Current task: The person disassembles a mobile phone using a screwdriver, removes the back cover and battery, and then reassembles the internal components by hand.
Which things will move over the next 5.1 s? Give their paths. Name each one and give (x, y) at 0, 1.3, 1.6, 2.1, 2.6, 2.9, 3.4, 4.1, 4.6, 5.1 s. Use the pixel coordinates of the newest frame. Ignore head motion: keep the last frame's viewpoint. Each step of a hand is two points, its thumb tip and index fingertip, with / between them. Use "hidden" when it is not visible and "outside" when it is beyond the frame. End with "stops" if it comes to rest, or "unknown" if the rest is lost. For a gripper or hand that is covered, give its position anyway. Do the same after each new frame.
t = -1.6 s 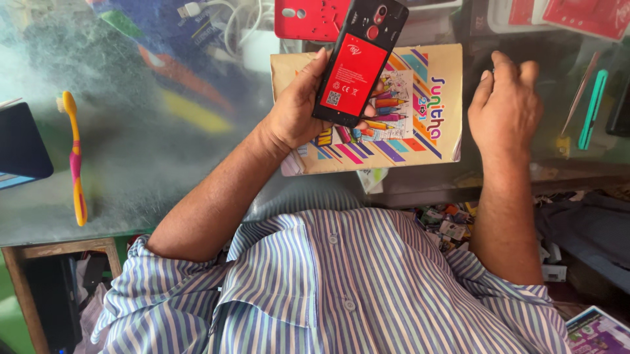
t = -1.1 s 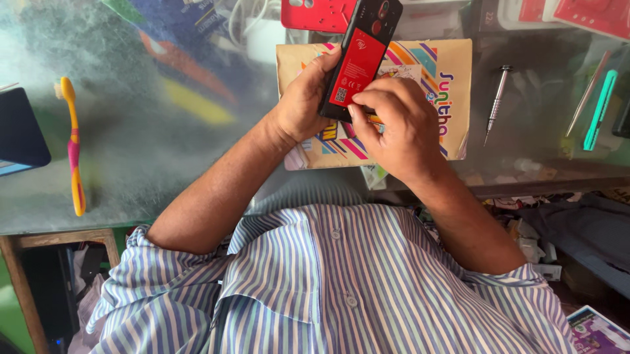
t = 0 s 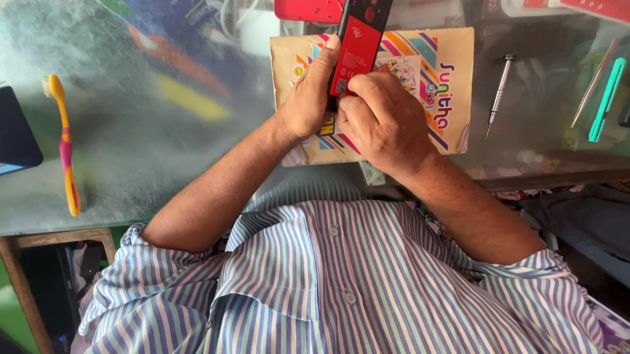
black phone with open back: (358, 44) (361, 48) (365, 52) (368, 51) (363, 48) (361, 46) outside (355, 31) (402, 25) (420, 32)
red phone battery: (356, 57) (526, 44) (496, 68) (455, 81) (484, 71) (499, 57) (470, 9) (458, 8) stops
left hand: (327, 52)/(356, 50) (327, 37)/(375, 42) (328, 37)/(380, 46) (329, 37)/(379, 46) (328, 41)/(377, 48) (324, 38)/(374, 45) outside (322, 29)/(353, 11) (362, 74)/(382, 54) (365, 87)/(392, 59)
right hand: (345, 105)/(348, 102) (557, 55)/(571, 50) (530, 69)/(543, 58) (480, 83)/(493, 75) (513, 83)/(521, 69) (525, 73)/(541, 63) (510, 10)/outside (457, 64)/(467, 56) (402, 93)/(404, 69) (417, 100)/(416, 80)

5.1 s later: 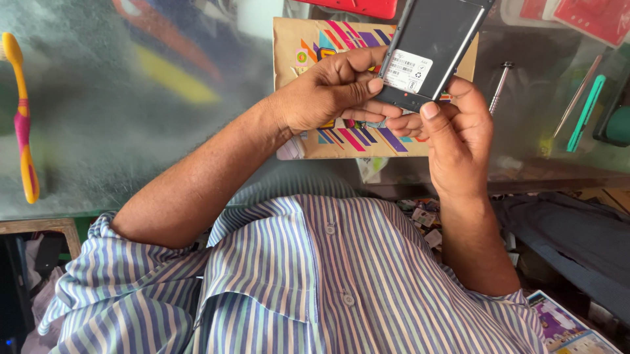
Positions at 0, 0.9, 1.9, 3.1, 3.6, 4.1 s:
black phone with open back: (440, 31) (409, 40) (411, 43) (402, 48) stops
silver precision screwdriver: (498, 91) (514, 87) (451, 120) (442, 121) (431, 119) (432, 120)
left hand: (378, 84)/(406, 57) (377, 100)/(388, 68) (380, 101)/(391, 68) (372, 101)/(388, 68) stops
right hand: (431, 103)/(429, 81) (513, 97)/(522, 91) (448, 125)/(484, 115) (437, 125)/(444, 106) (429, 123)/(438, 107) (431, 124)/(440, 109)

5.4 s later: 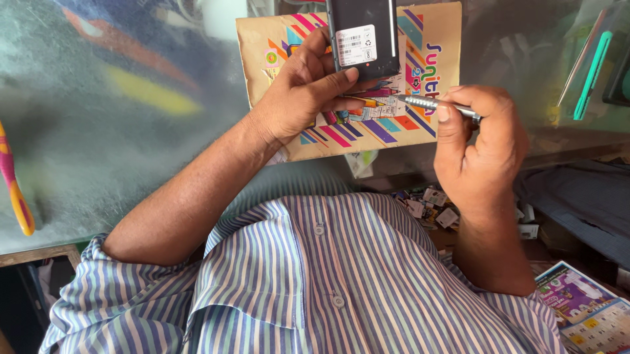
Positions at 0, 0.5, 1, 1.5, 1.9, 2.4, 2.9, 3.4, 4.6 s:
black phone with open back: (361, 18) (364, 20) (374, 22) stops
silver precision screwdriver: (440, 106) (410, 110) (460, 103) (444, 98) (434, 95) (426, 93) (411, 95) (410, 96) (402, 93)
left hand: (353, 73)/(353, 29) (355, 74)/(357, 33) (358, 85)/(366, 36) (358, 84)/(366, 37) (355, 79)/(362, 34) (355, 80)/(363, 34) (357, 80)/(366, 33) (357, 80)/(364, 32) (355, 78)/(364, 40)
right hand: (444, 101)/(457, 100) (410, 109)/(424, 102) (469, 103)/(499, 106) (451, 95)/(472, 96) (421, 96)/(437, 91) (431, 99)/(438, 99) (420, 98)/(427, 100) (420, 99)/(428, 98) (400, 94)/(410, 86)

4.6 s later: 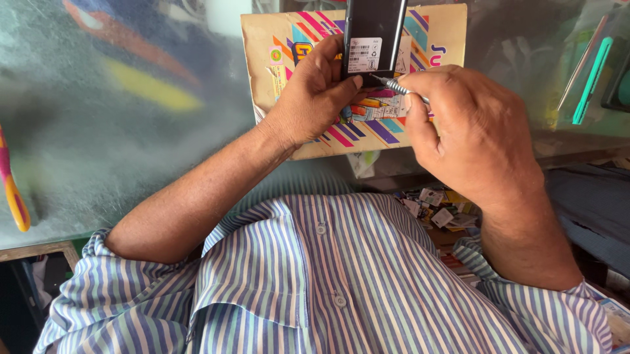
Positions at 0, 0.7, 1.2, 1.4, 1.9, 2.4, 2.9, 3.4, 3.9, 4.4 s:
black phone with open back: (375, 23) (376, 22) (373, 21) (375, 20) (374, 10) (373, 7) (362, 10) (364, 12) (365, 15) (363, 19)
silver precision screwdriver: (408, 92) (408, 95) (406, 99) (401, 95) (409, 92) (414, 94) (413, 110) (402, 111) (403, 116) (438, 116)
left hand: (358, 79)/(368, 41) (360, 80)/(368, 42) (362, 80)/(368, 41) (362, 81)/(368, 41) (363, 78)/(367, 36) (361, 76)/(366, 35) (357, 65)/(361, 30) stops
right hand: (407, 94)/(417, 86) (404, 106)/(407, 80) (408, 106)/(409, 85) (404, 108)/(410, 87) (411, 107)/(418, 84) (422, 103)/(420, 84) (419, 114)/(424, 102) (408, 117)/(411, 110) (408, 123)/(411, 115) (446, 122)/(453, 120)

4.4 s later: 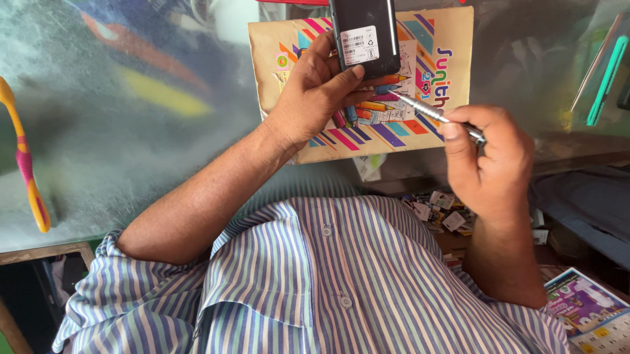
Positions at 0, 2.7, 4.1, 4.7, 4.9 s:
black phone with open back: (363, 20) outside (384, 20) (376, 38) (370, 42)
silver precision screwdriver: (440, 116) outside (423, 111) stops
left hand: (358, 69)/(361, 33) outside (346, 63)/(366, 61) (340, 92)/(359, 76) (339, 99)/(357, 75)
right hand: (448, 122)/(455, 120) outside (397, 78)/(390, 72) (396, 92)/(388, 89) (396, 91)/(388, 89)

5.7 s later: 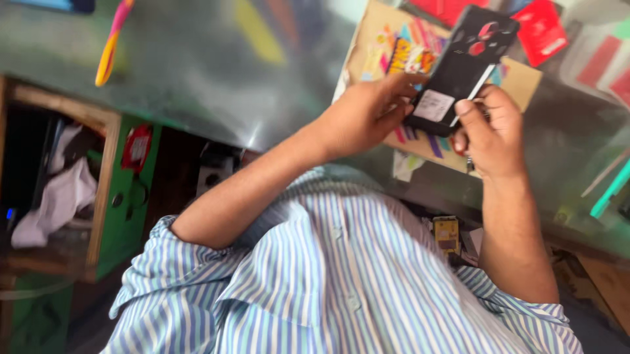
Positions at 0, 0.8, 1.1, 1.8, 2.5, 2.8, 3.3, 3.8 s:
black phone with open back: (461, 71) (453, 76) (439, 64) (417, 65) (429, 65) (422, 63) (419, 64) (429, 61)
silver precision screwdriver: (470, 152) (466, 169) (473, 150) (486, 112) stops
left hand: (404, 111)/(422, 80) (414, 92)/(417, 67) (412, 80)/(419, 69) (396, 86)/(400, 71) (409, 83)/(416, 67) (405, 83)/(410, 65) (400, 83)/(406, 65) (404, 76)/(409, 66)
right hand: (463, 99)/(460, 93) (449, 107)/(447, 102) (490, 100)/(505, 89) unknown

